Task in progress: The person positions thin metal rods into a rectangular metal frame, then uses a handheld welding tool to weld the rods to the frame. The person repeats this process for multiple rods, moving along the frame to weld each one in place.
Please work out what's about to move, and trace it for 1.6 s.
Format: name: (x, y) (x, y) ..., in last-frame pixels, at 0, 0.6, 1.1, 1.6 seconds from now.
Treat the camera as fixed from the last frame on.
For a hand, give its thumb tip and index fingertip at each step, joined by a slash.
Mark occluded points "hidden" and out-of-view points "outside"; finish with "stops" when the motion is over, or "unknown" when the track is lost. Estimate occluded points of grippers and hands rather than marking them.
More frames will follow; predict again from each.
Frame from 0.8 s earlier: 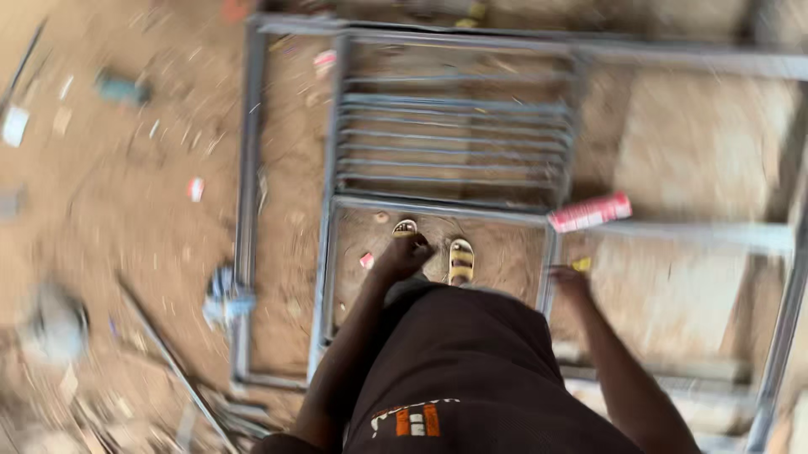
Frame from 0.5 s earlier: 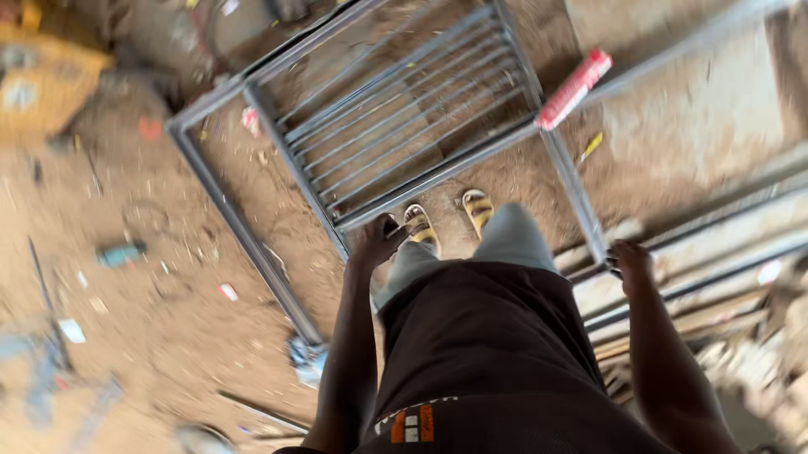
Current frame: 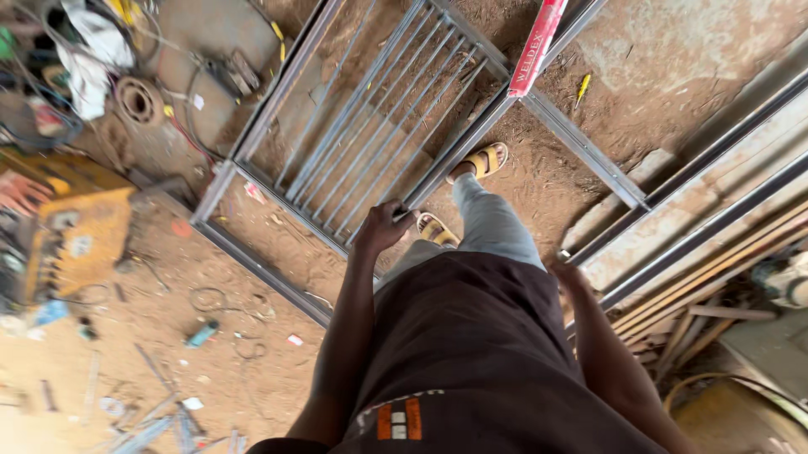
small silver tape measure: (400, 214) (427, 135) (382, 17) (426, 25)
left hand: (416, 215)/(403, 216) (447, 140)/(428, 136) (408, 24)/(391, 19) (444, 34)/(437, 28)
right hand: (548, 257)/(546, 257) (527, 174)/(525, 168) (572, 168)/(575, 163) (443, 76)/(440, 74)

